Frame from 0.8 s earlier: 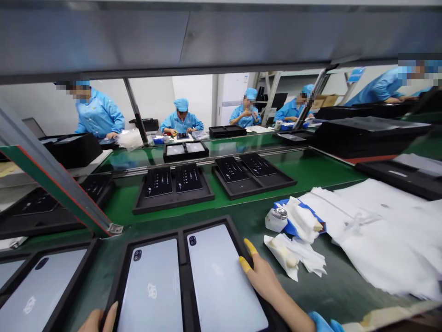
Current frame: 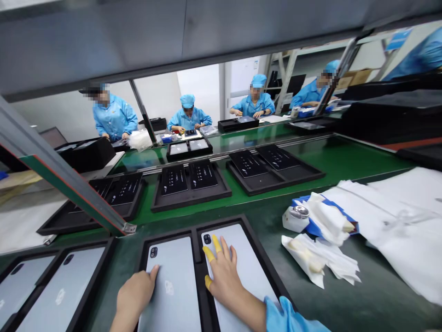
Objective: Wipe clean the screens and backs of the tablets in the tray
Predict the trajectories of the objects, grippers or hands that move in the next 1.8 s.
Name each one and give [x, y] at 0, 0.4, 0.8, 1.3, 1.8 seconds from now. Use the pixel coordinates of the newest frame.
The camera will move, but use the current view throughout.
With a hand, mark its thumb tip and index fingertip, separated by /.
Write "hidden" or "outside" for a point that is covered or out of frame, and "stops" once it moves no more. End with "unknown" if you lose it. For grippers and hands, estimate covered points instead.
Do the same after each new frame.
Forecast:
tablet with light blue back: [169, 286] [175, 281] [182, 274] [177, 258] [178, 259]
tablet with light blue back: [238, 277] [260, 274] [280, 274] [232, 244] [230, 243]
right hand: [216, 280]/[205, 249] [252, 254]/[236, 234] [270, 247]/[270, 245] [228, 224]/[227, 219] [217, 215]/[225, 202]

